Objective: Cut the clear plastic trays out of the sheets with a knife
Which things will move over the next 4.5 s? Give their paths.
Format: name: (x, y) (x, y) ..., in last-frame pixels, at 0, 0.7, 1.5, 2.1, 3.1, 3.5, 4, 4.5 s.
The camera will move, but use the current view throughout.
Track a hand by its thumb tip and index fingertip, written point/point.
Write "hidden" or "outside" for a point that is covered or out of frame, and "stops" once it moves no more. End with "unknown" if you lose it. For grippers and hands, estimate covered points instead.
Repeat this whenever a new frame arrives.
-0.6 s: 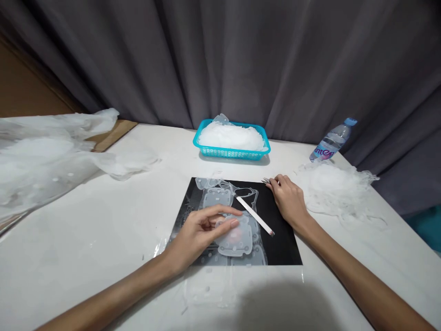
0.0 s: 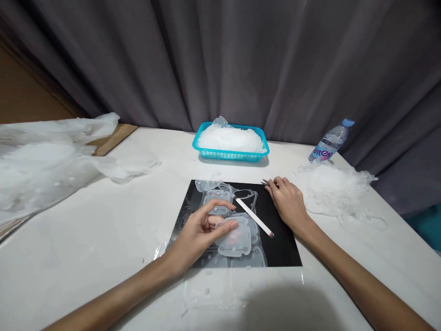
white craft knife: (254, 217) (254, 217) (254, 219) (250, 207) (240, 210) (235, 210) (233, 211) (232, 208)
pink thread snips: (268, 184) (272, 188) (276, 192) stops
clear plastic tray: (234, 236) (258, 202) hidden hidden hidden hidden hidden hidden
left hand: (238, 221)/(233, 213) (224, 210)/(227, 202) (217, 240)/(227, 204) (218, 243)/(225, 202) (213, 238)/(225, 199) stops
right hand: (267, 186)/(266, 184) (270, 185)/(264, 189) (257, 225)/(261, 220) (247, 227)/(241, 192) (220, 216)/(219, 217) (217, 215)/(215, 218) (215, 215)/(214, 219) (214, 213)/(215, 218)

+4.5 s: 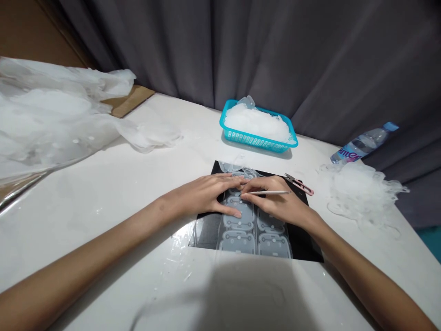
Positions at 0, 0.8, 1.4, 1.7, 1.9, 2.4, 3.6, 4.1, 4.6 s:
white craft knife: (267, 192) (276, 207) (279, 210) (313, 157) (312, 171) (292, 199) (266, 192) (278, 196) (279, 206)
clear plastic tray: (238, 187) (238, 187) (240, 179) (265, 161) (245, 175) (234, 184) (226, 215) (224, 201) (227, 204)
left hand: (240, 218)/(249, 184) (240, 216)/(250, 181) (240, 216)/(250, 167) (239, 213)/(243, 159) (249, 194)/(250, 159) (249, 187)/(238, 186) (246, 223)/(234, 207) (246, 191)/(242, 196) (246, 191)/(239, 199)
right hand: (243, 195)/(243, 200) (250, 201)/(249, 204) (258, 182)/(246, 174) (283, 149)/(277, 148) (265, 176)/(256, 172) (264, 177)/(250, 171) (258, 184)/(256, 186) (253, 194)/(249, 178) (250, 202)/(240, 188)

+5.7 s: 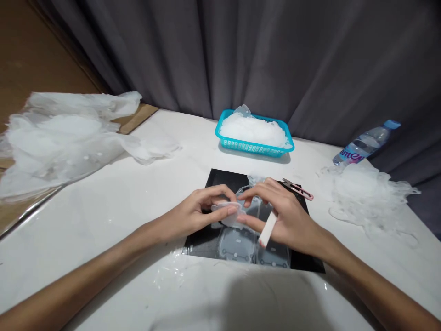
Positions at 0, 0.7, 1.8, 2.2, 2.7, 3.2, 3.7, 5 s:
white craft knife: (268, 228) (268, 240) (275, 224) (276, 223) (276, 222) (283, 171) (312, 163) (299, 218)
clear plastic tray: (229, 213) (237, 210) (233, 208) (234, 207) (234, 208) (257, 160) hidden hidden
left hand: (237, 209)/(234, 211) (235, 209)/(238, 206) (231, 204)/(228, 181) (231, 205)/(227, 188) (230, 205)/(225, 195) (239, 207)/(235, 187) (250, 235)/(251, 201) (267, 228)/(268, 206)
right hand: (242, 211)/(242, 201) (249, 210)/(249, 212) (246, 209)/(244, 215) (247, 208)/(243, 216) (247, 207)/(243, 215) (269, 155)/(266, 163) (311, 141)/(290, 156) (275, 216)/(270, 218)

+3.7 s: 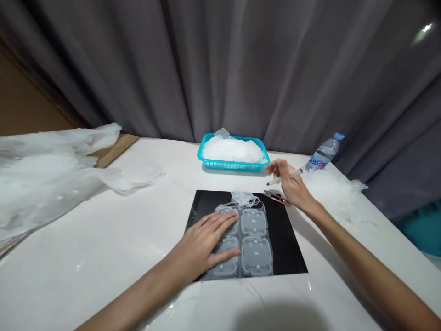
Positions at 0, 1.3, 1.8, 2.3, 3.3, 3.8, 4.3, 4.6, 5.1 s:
white craft knife: (285, 177) (281, 227) (281, 233) (284, 235) (297, 208) (277, 232) (272, 224) (276, 225) (278, 236)
clear plastic tray: (254, 222) (254, 222) (254, 222) (254, 222) (256, 198) (238, 209) (238, 215) (240, 221) (242, 225)
left hand: (240, 252)/(239, 218) (255, 242)/(256, 221) (256, 242)/(257, 219) (255, 241)/(257, 218) (253, 227)/(245, 185) (246, 209)/(236, 209) (250, 217)/(242, 212) (251, 221)/(244, 219) (253, 225)/(246, 226)
right hand: (279, 159)/(267, 173) (261, 229)/(256, 232) (261, 232)/(255, 234) (266, 234)/(259, 234) (272, 199)/(262, 199) (256, 216)/(256, 214) (252, 216)/(247, 205) (250, 221)/(249, 220) (256, 219)/(256, 221)

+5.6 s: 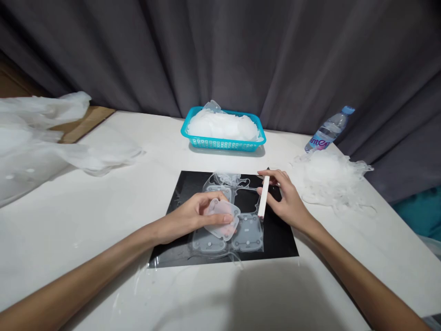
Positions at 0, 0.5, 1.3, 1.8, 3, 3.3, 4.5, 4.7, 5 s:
white craft knife: (264, 197) (271, 223) (278, 225) (279, 224) (269, 225) (269, 222) (239, 224) (237, 229) (250, 234)
clear plastic sheet of trays: (230, 221) (230, 221) (230, 221) (230, 221) (230, 221) (224, 223) (225, 231) stops
clear plastic tray: (221, 219) (224, 215) (234, 216) (233, 215) (212, 116) hidden hidden hidden hidden
clear plastic tray: (219, 194) (219, 194) (219, 194) (219, 194) (219, 194) (211, 203) (215, 203) stops
left hand: (235, 218)/(229, 217) (236, 213)/(233, 200) (238, 216)/(238, 194) (234, 214)/(222, 208) (228, 117)/(219, 106) (212, 227)/(218, 203) (214, 233)/(222, 205) stops
right hand: (258, 190)/(257, 178) (241, 209)/(243, 211) (246, 207)/(249, 215) (246, 206)/(249, 215) (248, 198)/(247, 205) (245, 210)/(238, 199) (216, 222)/(210, 223) (215, 223)/(210, 226) (227, 225)/(220, 228)

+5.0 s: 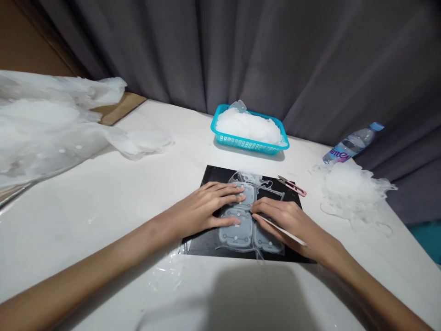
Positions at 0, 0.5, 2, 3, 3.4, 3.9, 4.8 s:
white craft knife: (280, 230) (274, 247) (265, 209) (273, 189) (264, 211) (279, 204) (282, 121)
clear plastic sheet of trays: (252, 223) (252, 223) (251, 222) (257, 212) (259, 219) (259, 219) (258, 212)
clear plastic tray: (240, 197) (240, 197) (229, 189) (223, 205) (231, 200) (240, 203) hidden
left hand: (239, 225)/(248, 200) (239, 224)/(248, 200) (244, 193)/(233, 187) (237, 213)/(233, 200) (239, 204)/(229, 186) (243, 205)/(239, 179) (247, 218)/(254, 195)
right hand: (257, 219)/(249, 220) (247, 217)/(240, 215) (243, 199)/(244, 201) (265, 180)/(269, 173) (242, 203)/(246, 205) (250, 194)/(248, 193) (276, 116)/(273, 121)

